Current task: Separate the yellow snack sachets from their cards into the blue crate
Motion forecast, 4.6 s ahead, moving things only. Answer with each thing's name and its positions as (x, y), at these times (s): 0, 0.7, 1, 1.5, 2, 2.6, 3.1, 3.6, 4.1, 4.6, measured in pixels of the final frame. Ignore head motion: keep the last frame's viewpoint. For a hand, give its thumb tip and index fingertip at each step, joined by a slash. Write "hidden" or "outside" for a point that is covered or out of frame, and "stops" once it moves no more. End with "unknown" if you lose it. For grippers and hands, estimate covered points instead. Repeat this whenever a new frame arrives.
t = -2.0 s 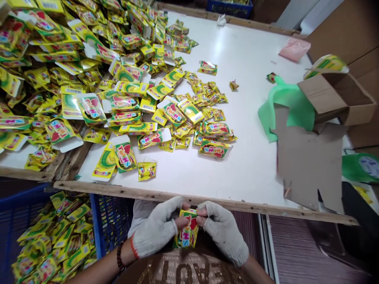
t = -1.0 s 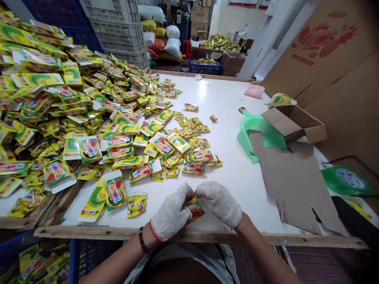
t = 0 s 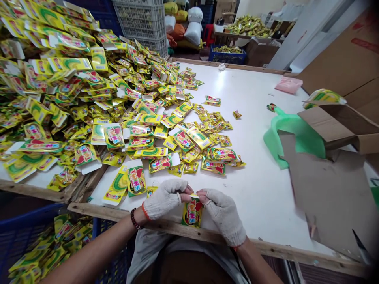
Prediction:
yellow-green snack carton: (192, 211) (193, 212) (152, 220) hidden hidden hidden hidden hidden hidden hidden
yellow-green snack carton: (222, 155) (222, 155) (222, 154) (203, 195) (199, 212) (199, 213) (200, 213) hidden hidden hidden
yellow-green snack carton: hidden hidden hidden (220, 157) (220, 157) (220, 157) (220, 157) (217, 156) (202, 210) (199, 212)
left hand: (192, 196)/(192, 197) (193, 205)/(192, 206) (163, 203)/(164, 205) (196, 198)/(191, 182) (196, 201)/(198, 200) (198, 196)/(198, 200) (199, 205)/(197, 209) (156, 210)/(164, 193) (199, 207)/(196, 195) (197, 200)/(198, 194)
right hand: (202, 197)/(197, 195) (203, 209)/(196, 204) (221, 170)/(225, 159) (213, 190)/(202, 180) (210, 203)/(207, 200) (207, 199)/(204, 196) (211, 211)/(202, 206) (224, 158)/(229, 150) (215, 201)/(215, 191) (209, 200)/(204, 194)

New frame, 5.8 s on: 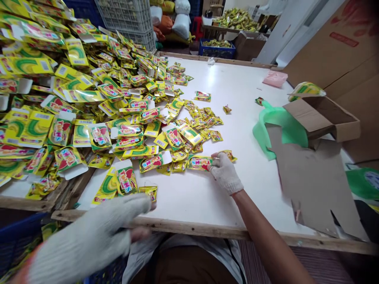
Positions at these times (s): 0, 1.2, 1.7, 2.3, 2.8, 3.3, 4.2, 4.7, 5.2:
yellow-green snack carton: (200, 163) (184, 209) (184, 210) hidden hidden hidden hidden hidden hidden
yellow-green snack carton: (152, 163) (152, 163) (152, 163) (149, 164) (185, 201) (185, 207) (184, 210) hidden hidden
yellow-green snack carton: (191, 134) (191, 134) (191, 134) (191, 134) (191, 134) (191, 134) (191, 134) (194, 138) (190, 195)
right hand: (210, 167)/(210, 157) (195, 195)/(189, 195) (196, 200)/(189, 199) (160, 163)/(157, 161) (200, 189)/(197, 180) (194, 193)/(193, 182) (195, 200)/(188, 203) (193, 146)/(199, 133) (202, 194)/(206, 184)

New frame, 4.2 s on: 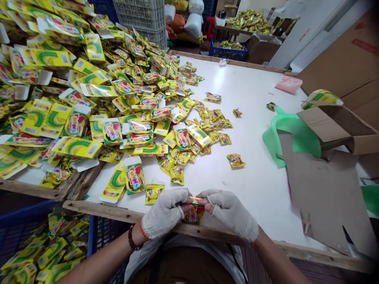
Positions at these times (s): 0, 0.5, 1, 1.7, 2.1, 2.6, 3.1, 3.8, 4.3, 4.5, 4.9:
yellow-green snack carton: (200, 136) (205, 139) (200, 197) (193, 210) (192, 210) (192, 211) hidden hidden hidden hidden hidden
yellow-green snack carton: (182, 138) (182, 138) (182, 138) (182, 138) (182, 138) (182, 138) (182, 137) (197, 208) (197, 210) (198, 210) (200, 213)
left hand: (192, 201)/(190, 207) (160, 194)/(163, 186) (197, 193)/(190, 178) (189, 196)/(190, 194) (192, 191)/(191, 190) (189, 203)/(191, 204) (116, 233)/(126, 213) (195, 196)/(195, 190) (196, 194)/(196, 197) (198, 194)/(196, 199) (199, 211)/(198, 214)
right hand: (204, 202)/(196, 204) (203, 148)/(209, 135) (210, 196)/(214, 186) (202, 192)/(199, 179) (201, 198)/(193, 194) (202, 206)/(194, 199) (185, 148)/(193, 133) (208, 198)/(204, 190) (205, 196)/(199, 195) (205, 196)/(199, 196) (211, 213)/(199, 205)

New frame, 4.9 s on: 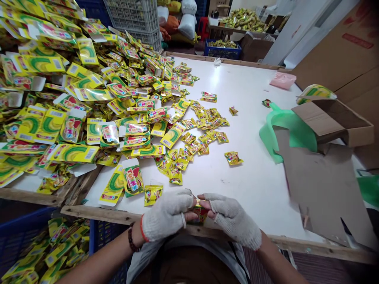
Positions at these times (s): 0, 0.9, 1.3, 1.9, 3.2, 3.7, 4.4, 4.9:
yellow-green snack carton: (173, 136) (181, 158) (196, 205) (197, 209) (198, 211) (197, 209) (138, 223) hidden
yellow-green snack carton: (133, 178) (133, 178) (133, 178) (133, 178) (133, 178) (133, 178) (132, 180) (143, 173)
left hand: (198, 211)/(197, 213) (188, 171)/(181, 153) (192, 192)/(187, 178) (193, 199)/(191, 180) (197, 200)/(199, 199) (195, 198)/(196, 202) (136, 168)/(126, 167) (148, 179)/(140, 171)
right hand: (209, 212)/(198, 204) (183, 168)/(183, 155) (207, 198)/(207, 189) (206, 195)/(198, 190) (205, 200)/(196, 196) (208, 199)/(199, 196) (162, 221)/(157, 204) (174, 194)/(170, 191)

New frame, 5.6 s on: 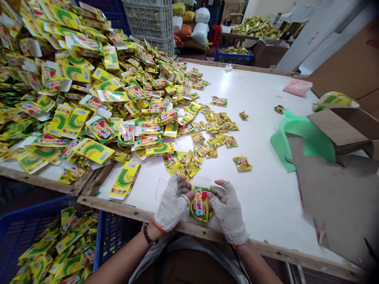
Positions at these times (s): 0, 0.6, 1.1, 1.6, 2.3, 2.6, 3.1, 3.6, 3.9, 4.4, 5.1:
yellow-green snack carton: (200, 204) (201, 210) (201, 210) (201, 211) hidden hidden hidden hidden hidden hidden hidden
yellow-green snack carton: (125, 180) (125, 180) (125, 180) (125, 180) (130, 178) (169, 208) (194, 207) (192, 208) (192, 209) (189, 204) hidden
yellow-green snack carton: (149, 140) (149, 140) (149, 140) (149, 140) (149, 140) (149, 140) (149, 140) (149, 140) (149, 140) (149, 140) (192, 197)
left hand: (193, 193)/(187, 182) (199, 195)/(200, 190) (199, 195)/(199, 198) (197, 199)/(195, 207) (141, 178)/(137, 169) (168, 192)/(166, 203) (188, 199)/(188, 190) (190, 194)/(190, 193) (190, 193)/(189, 198) (177, 187)/(177, 185) (184, 196)/(182, 178)
right hand: (208, 191)/(213, 183) (210, 197)/(209, 197) (210, 198)/(204, 194) (213, 205)/(202, 199) (128, 266)/(117, 244) (180, 206)/(170, 190) (201, 204)/(204, 191) (201, 197)/(196, 191) (201, 196)/(195, 194) (202, 197)/(195, 190) (201, 197)/(206, 189)

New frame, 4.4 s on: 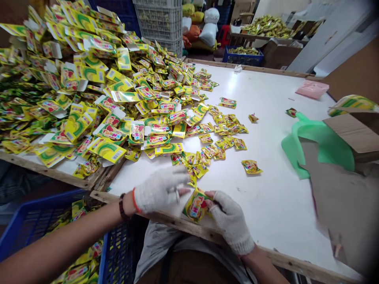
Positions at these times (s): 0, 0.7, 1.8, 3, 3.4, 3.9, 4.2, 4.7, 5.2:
yellow-green snack carton: (158, 141) (200, 198) (195, 209) hidden hidden hidden hidden hidden hidden
yellow-green snack carton: (169, 149) hidden hidden (203, 202) (204, 201) (203, 210) (202, 212) (202, 214) (146, 223)
yellow-green snack carton: (107, 150) (107, 150) (107, 150) (107, 150) (107, 150) (107, 150) (107, 150) (107, 150) (137, 175)
left hand: (187, 187)/(187, 185) (193, 197)/(192, 179) (196, 194)/(194, 198) (167, 200)/(175, 193) (205, 192)/(197, 180) (200, 197)/(203, 187) (202, 197)/(202, 200) (199, 208)/(199, 213) (140, 182)/(149, 168)
right hand: (211, 199)/(204, 191) (211, 199)/(215, 191) (205, 197)/(199, 193) (218, 216)/(211, 188) (215, 201)/(214, 189) (214, 197)/(211, 190) (213, 201)/(207, 199) (216, 214)/(205, 203) (174, 220)/(168, 210)

